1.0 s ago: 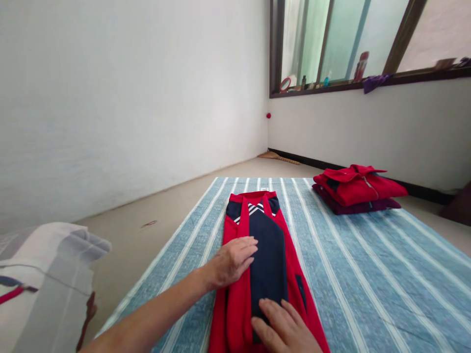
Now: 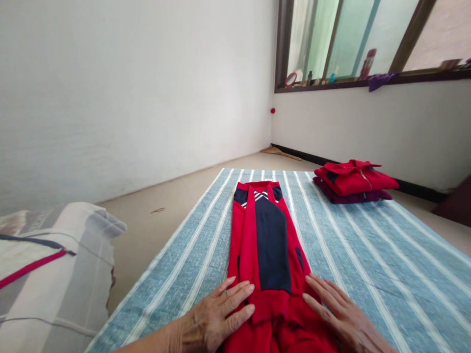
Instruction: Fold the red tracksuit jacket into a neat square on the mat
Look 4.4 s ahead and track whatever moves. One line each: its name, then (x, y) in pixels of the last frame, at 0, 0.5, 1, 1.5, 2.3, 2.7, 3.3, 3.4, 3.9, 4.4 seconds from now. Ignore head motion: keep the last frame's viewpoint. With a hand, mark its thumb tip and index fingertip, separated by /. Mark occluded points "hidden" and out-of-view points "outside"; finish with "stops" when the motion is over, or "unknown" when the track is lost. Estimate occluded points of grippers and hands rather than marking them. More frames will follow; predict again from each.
red and navy tracksuit jacket: (269, 267) (265, 266) (265, 232) stops
left hand: (223, 350)/(256, 311) outside/(262, 324) (238, 234)/(242, 250) (246, 238)/(250, 227) (246, 239)/(247, 231) (250, 240)/(252, 221) (269, 247)/(266, 229) (266, 244)/(263, 226) (239, 193)/(235, 191) (243, 187)/(240, 185)
right hand: (317, 338)/(302, 301) (307, 331)/(288, 313) (290, 232)/(280, 235) (286, 230)/(280, 229) (284, 226)/(282, 233) (288, 229)/(291, 220) (267, 240)/(267, 227) (266, 240)/(267, 227) (274, 193)/(277, 188) (273, 183)/(274, 186)

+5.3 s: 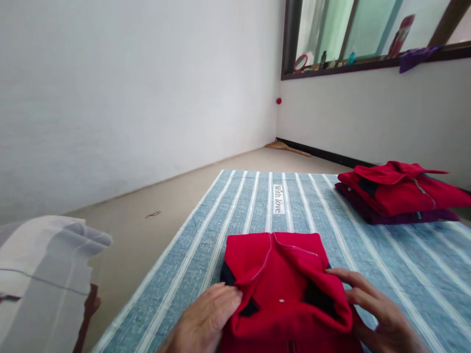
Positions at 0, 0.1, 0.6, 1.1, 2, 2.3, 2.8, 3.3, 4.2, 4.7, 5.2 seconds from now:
red and navy tracksuit jacket: (281, 292) (282, 296) (285, 301) (281, 301) (283, 303) (284, 301) (300, 302) (333, 341) (325, 348) outside outside
left hand: (217, 324)/(241, 302) (218, 332)/(242, 306) (218, 345)/(248, 323) outside/(253, 329) outside outside/(256, 343) outside unknown
right hand: (342, 310)/(330, 301) (343, 315)/(327, 300) (353, 335)/(333, 310) outside/(316, 330) outside outside/(296, 336) (351, 344)/(321, 319) outside outside/(379, 352) (412, 333)/(380, 301) (399, 317)/(373, 301)

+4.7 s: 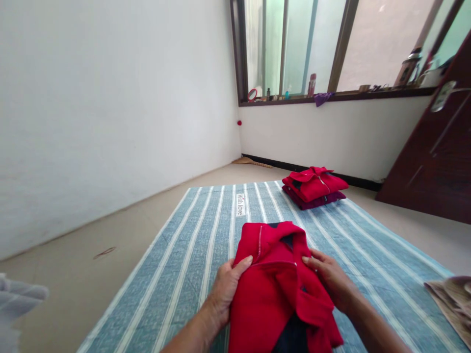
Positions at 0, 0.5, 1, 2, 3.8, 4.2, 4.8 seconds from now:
red and navy tracksuit jacket: (278, 289) (312, 308) (311, 311) (308, 303) (297, 292) (299, 297) (303, 298)
left hand: (254, 259)/(256, 259) (294, 334)/(291, 325) (295, 339)/(292, 317) (297, 331)/(295, 307) unknown
right hand: (301, 260)/(295, 253) (306, 260)/(297, 258) (305, 259)/(299, 256) (310, 280)/(306, 279) (324, 276)/(318, 278) (325, 286)/(318, 266) (332, 298)/(325, 310)

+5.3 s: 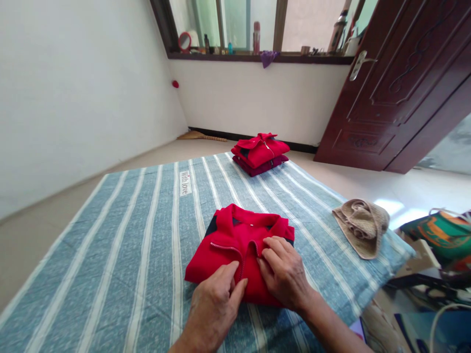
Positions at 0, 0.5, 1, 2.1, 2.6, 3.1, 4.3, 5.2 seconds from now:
red and navy tracksuit jacket: (243, 255) (245, 257) (245, 257) (249, 259) (246, 260) (242, 260) (252, 239) (263, 210)
left hand: (242, 276)/(242, 265) (252, 253)/(257, 245) (251, 245)/(256, 252) (253, 261)/(256, 262) (253, 252)/(255, 256) (232, 275)/(241, 259) (217, 241)/(225, 224) (232, 219)/(251, 222)
right hand: (263, 257)/(260, 261) (265, 257)/(261, 261) (264, 261)/(262, 264) (285, 224)/(279, 229) (263, 248)/(258, 249) (255, 295)/(251, 270) (254, 242)/(245, 233) (260, 206)/(253, 199)

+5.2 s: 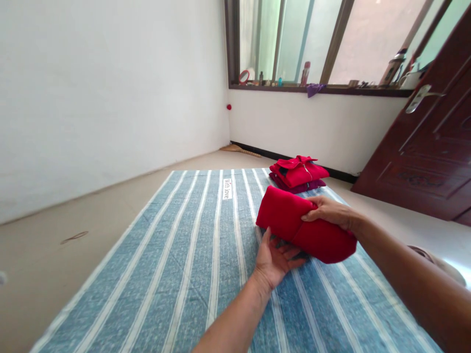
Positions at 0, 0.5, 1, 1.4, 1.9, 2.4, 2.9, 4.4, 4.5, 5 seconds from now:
red and navy tracksuit jacket: (305, 226) (283, 237) (281, 255) (279, 261) (279, 257) (279, 257) (279, 257) (280, 252) stops
right hand: (304, 220)/(295, 213) (291, 260)/(279, 245) (292, 275)/(278, 264) (283, 292)/(271, 271) (307, 266)/(299, 248) (304, 257)/(294, 253) (312, 250)/(305, 245) (302, 227)/(299, 224) (302, 226)/(300, 224) (302, 224)/(302, 227)

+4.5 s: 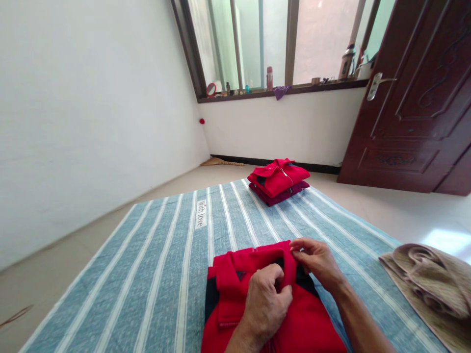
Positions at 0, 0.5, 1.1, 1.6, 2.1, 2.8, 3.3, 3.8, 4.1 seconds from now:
left hand: (283, 289)/(280, 292) (284, 291)/(288, 279) (288, 294)/(303, 275) (296, 292)/(300, 277) (292, 276)/(293, 292) (291, 278)/(296, 286) (291, 281)/(297, 285) (290, 284)/(289, 294) (290, 284)/(291, 293)
right hand: (290, 252)/(289, 248) (289, 250)/(291, 252) (288, 250)/(288, 255) (288, 253)/(287, 250) (286, 251)/(288, 263) (286, 257)/(291, 267) (285, 262)/(289, 267) (286, 258)/(291, 266) (286, 258)/(291, 264)

